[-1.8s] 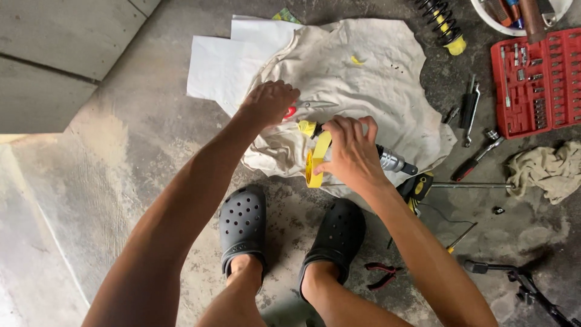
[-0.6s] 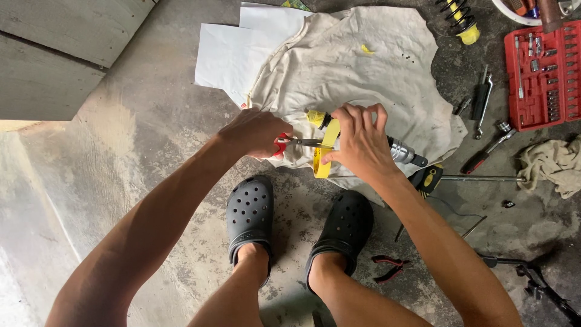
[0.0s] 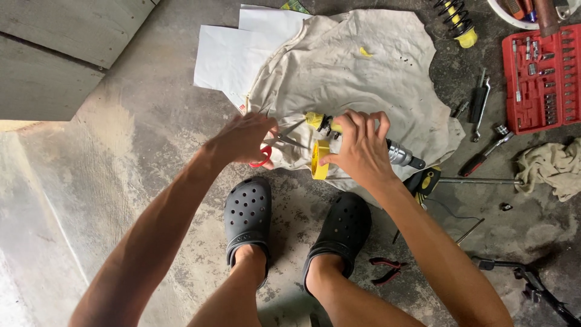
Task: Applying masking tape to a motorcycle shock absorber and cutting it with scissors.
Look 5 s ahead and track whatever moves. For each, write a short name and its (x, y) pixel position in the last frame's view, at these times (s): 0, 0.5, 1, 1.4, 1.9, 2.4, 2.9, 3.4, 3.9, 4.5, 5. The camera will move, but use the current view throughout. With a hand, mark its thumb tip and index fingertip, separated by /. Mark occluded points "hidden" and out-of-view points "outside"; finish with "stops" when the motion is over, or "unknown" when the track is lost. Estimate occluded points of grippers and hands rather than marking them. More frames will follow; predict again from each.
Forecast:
red-handled scissors: (276, 139) (312, 150) (349, 169) (352, 167) (345, 166) (330, 159) (294, 226) (322, 238) (321, 241) (323, 245) (321, 247)
roll of yellow masking tape: (320, 160) (301, 150) (275, 131) stops
strip of yellow masking tape: (336, 125) (373, 138) (379, 177) (361, 196) (361, 199) (350, 187) (373, 180) (379, 182) (374, 181) (376, 183) (373, 192)
left hand: (268, 164)/(276, 134) (318, 161)/(315, 151) (352, 177)/(355, 150) (356, 196)/(356, 177) (351, 202)/(347, 172) (344, 189)/(336, 163) (319, 243)/(305, 214) (335, 281)/(313, 249) (334, 286)/(315, 249) (329, 296)/(315, 262) (329, 297)/(314, 262)
right hand: (320, 167)/(341, 116) (397, 151)/(402, 134) (391, 187)/(450, 108) (452, 157)/(510, 98) (368, 208)/(392, 172) (347, 218)/(353, 196) (363, 212)/(365, 188) (361, 218)/(374, 190) (357, 220)/(367, 190) stops

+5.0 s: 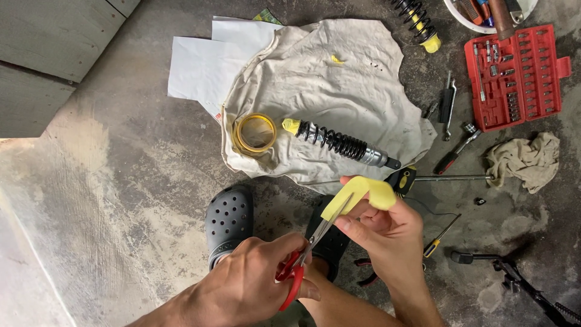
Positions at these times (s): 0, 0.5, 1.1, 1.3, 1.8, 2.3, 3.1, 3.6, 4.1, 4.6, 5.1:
red-handled scissors: (308, 245) (307, 248) (310, 256) (311, 257) (310, 257) (311, 258) (301, 245) (298, 239) (294, 233) (300, 205) (280, 198)
strip of yellow masking tape: (356, 189) (354, 197) (357, 200) (356, 201) (357, 201) (359, 203) (381, 207) (383, 203) (385, 199) (358, 200) (350, 203)
left hand: (317, 295)/(301, 261) (315, 295)/(299, 260) (315, 305)/(299, 266) (313, 302)/(298, 272) (307, 297)/(298, 272) (314, 310)/(305, 266) (309, 282)/(290, 223) (303, 280)/(290, 231) (298, 269)/(284, 226) (321, 241)/(309, 216) (304, 237)/(293, 213)
right hand: (342, 221)/(350, 185) (354, 211)/(354, 189) (370, 192)/(362, 192) (376, 190)/(368, 190) (372, 198)/(368, 190) (370, 208)/(372, 193) (377, 225)/(390, 200) (364, 230)/(390, 194) (354, 232)/(389, 188) (334, 239)/(360, 189) (331, 239)/(355, 192)

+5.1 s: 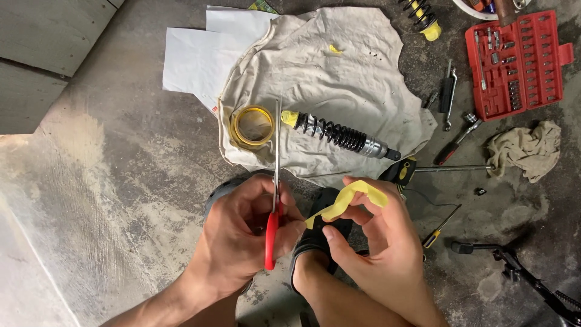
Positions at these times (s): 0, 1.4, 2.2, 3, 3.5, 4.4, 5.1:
red-handled scissors: (275, 193) (261, 208) (257, 198) (235, 174) (203, 166) (191, 178) (211, 181)
strip of yellow masking tape: (347, 196) (348, 203) (344, 197) (294, 199) (280, 200) (290, 185) (298, 175)
left hand: (300, 231)/(289, 207) (268, 239)/(262, 201) (256, 223)/(255, 187) (272, 190)/(253, 173) (256, 194)/(237, 177) (254, 201)/(232, 182) (267, 198)/(245, 183)
right hand: (328, 233)/(351, 185) (315, 237)/(338, 188) (322, 228)/(338, 185) (318, 223)/(318, 198) (312, 211)/(302, 205) (294, 222)/(290, 166) (328, 166)/(316, 159)

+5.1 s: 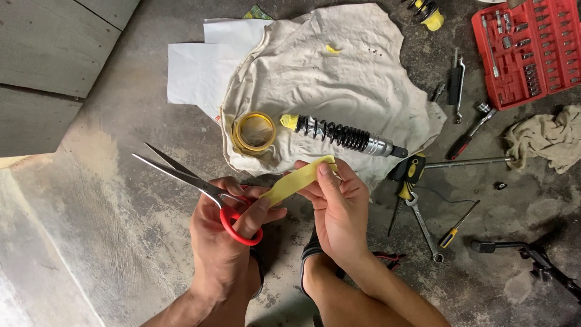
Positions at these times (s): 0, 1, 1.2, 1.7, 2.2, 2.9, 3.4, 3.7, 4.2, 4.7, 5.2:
red-handled scissors: (209, 190) (305, 229) (317, 220) (316, 217) (317, 216) (320, 217) (322, 217) (322, 222) (323, 230) (321, 233) (317, 223)
strip of yellow masking tape: (296, 180) (381, 160) (378, 160) (372, 162) (372, 161) (375, 162) (375, 163) (364, 166) (372, 165) (368, 175) (379, 176)
left hand: (263, 204)/(243, 190) (314, 274)/(296, 221) (322, 260)/(312, 230) (327, 256)/(311, 232) (330, 256)/(310, 233) (327, 257)/(312, 233) (327, 257)/(313, 236) (331, 264)/(318, 223) (331, 272)/(318, 225) (333, 276)/(319, 227) (320, 258)/(310, 219)
right hand: (327, 168)/(315, 163) (361, 192)/(415, 123) (362, 195)/(414, 124) (356, 194)/(402, 125) (356, 195)/(399, 125) (357, 196)/(405, 125) (357, 197)/(404, 126) (359, 202)/(396, 131) (394, 167)/(413, 114) (393, 165)/(372, 156) (402, 164)/(376, 163)

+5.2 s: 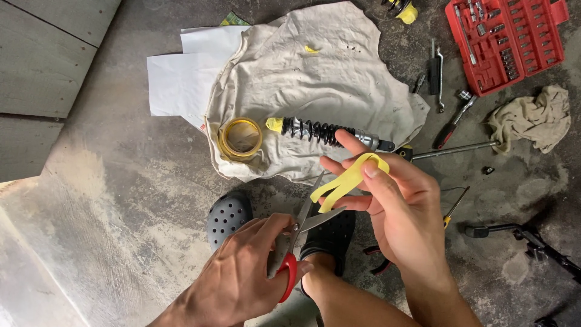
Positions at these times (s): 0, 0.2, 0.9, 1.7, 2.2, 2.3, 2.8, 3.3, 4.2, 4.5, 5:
red-handled scissors: (297, 230) (299, 231) (272, 251) (295, 243) (299, 237) (299, 234) (300, 227) (302, 225) (303, 226) (303, 228) (297, 238)
left hand: (303, 265)/(290, 226) (306, 268)/(291, 227) (282, 292)/(274, 263) (294, 295)/(288, 254) (305, 286)/(289, 255) (304, 283)/(287, 254) (308, 269)/(285, 250) (302, 263)/(282, 250) (306, 266)/(290, 246) (305, 266)/(290, 249) (303, 277)/(289, 250)
right hand: (370, 165)/(346, 165) (367, 167)/(345, 161) (376, 170)/(355, 154) (357, 182)/(351, 151) (343, 196)/(346, 151) (342, 197)/(346, 156) (338, 201)/(341, 157) stops

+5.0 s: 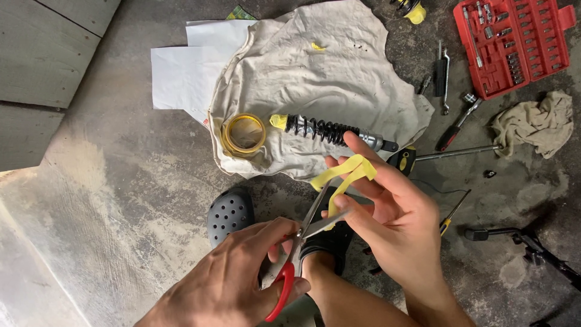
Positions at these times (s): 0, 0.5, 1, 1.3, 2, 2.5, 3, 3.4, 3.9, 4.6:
red-handled scissors: (300, 237) (269, 178) (264, 178) (258, 178) stops
shock absorber with black spring and taped end: (333, 133) (333, 133) (333, 133) (333, 133) (333, 133) (333, 133) (333, 133) (333, 133) (333, 133) (315, 175)
strip of yellow masking tape: (350, 178) (365, 177) (332, 198) (307, 214) (297, 211) (292, 210) (283, 214) (280, 219) (248, 166) (260, 195)
narrow piece of yellow masking tape: hidden hidden hidden (281, 212) (227, 141) (216, 143) stops
left hand: (305, 276)/(292, 249) (259, 189)/(257, 170) (302, 182)/(307, 174) (294, 198)/(293, 200) (227, 145)/(222, 153) (201, 152)/(207, 161) (281, 203)/(282, 186) (280, 200)/(281, 194) (246, 155)/(245, 150) (267, 222)/(292, 204)
right hand: (341, 202)/(346, 158) (360, 191)/(367, 152) (333, 215)/(326, 176) (310, 222)/(303, 192) (299, 216)/(294, 190) (293, 216)/(290, 188) (286, 220)/(282, 191) (280, 226)/(274, 203) (311, 157)/(325, 117) (312, 203)/(312, 187)

